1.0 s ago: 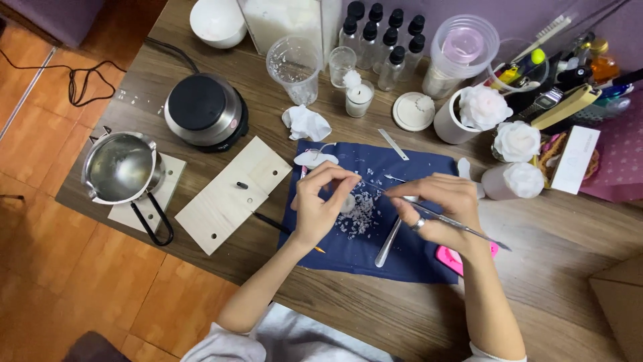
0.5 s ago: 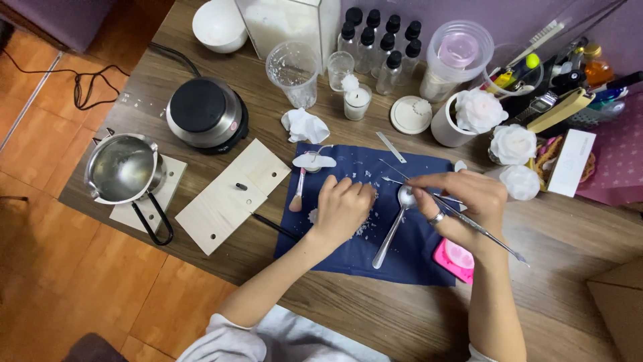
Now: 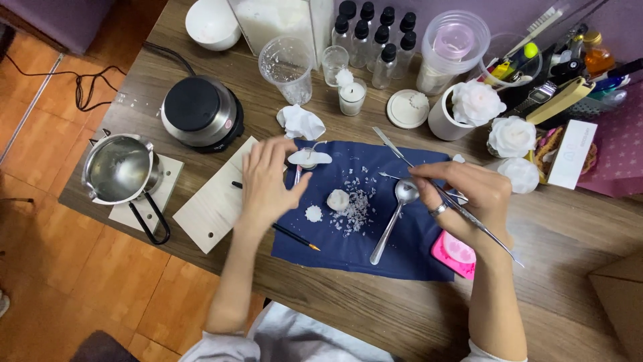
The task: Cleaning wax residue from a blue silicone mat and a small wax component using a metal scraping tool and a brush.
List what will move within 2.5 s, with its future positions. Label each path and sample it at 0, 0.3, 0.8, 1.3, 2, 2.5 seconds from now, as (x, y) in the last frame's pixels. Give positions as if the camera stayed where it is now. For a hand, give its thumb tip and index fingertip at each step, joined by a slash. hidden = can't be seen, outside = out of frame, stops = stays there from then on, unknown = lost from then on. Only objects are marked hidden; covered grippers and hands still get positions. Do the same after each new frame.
metal scraping tool: (454, 205) (450, 207) (452, 207) (459, 202) (458, 201) (424, 221)
small glass candle with white wick holder: (309, 159) (310, 160) (315, 157) (349, 128) stops
crumpled white tissue: (302, 123) (302, 123) (302, 123) (302, 123) (302, 123) (281, 146)
left hand: (307, 176)/(296, 150) (307, 179)/(310, 133) (316, 170)/(317, 125) (349, 142)/(353, 96) (304, 152)/(308, 108) (274, 138)/(277, 136)
right hand: (415, 177)/(410, 176) (412, 179)/(407, 178) (414, 179)/(408, 178) (427, 174)/(419, 174) (427, 175)/(420, 175) (378, 190)/(373, 186)

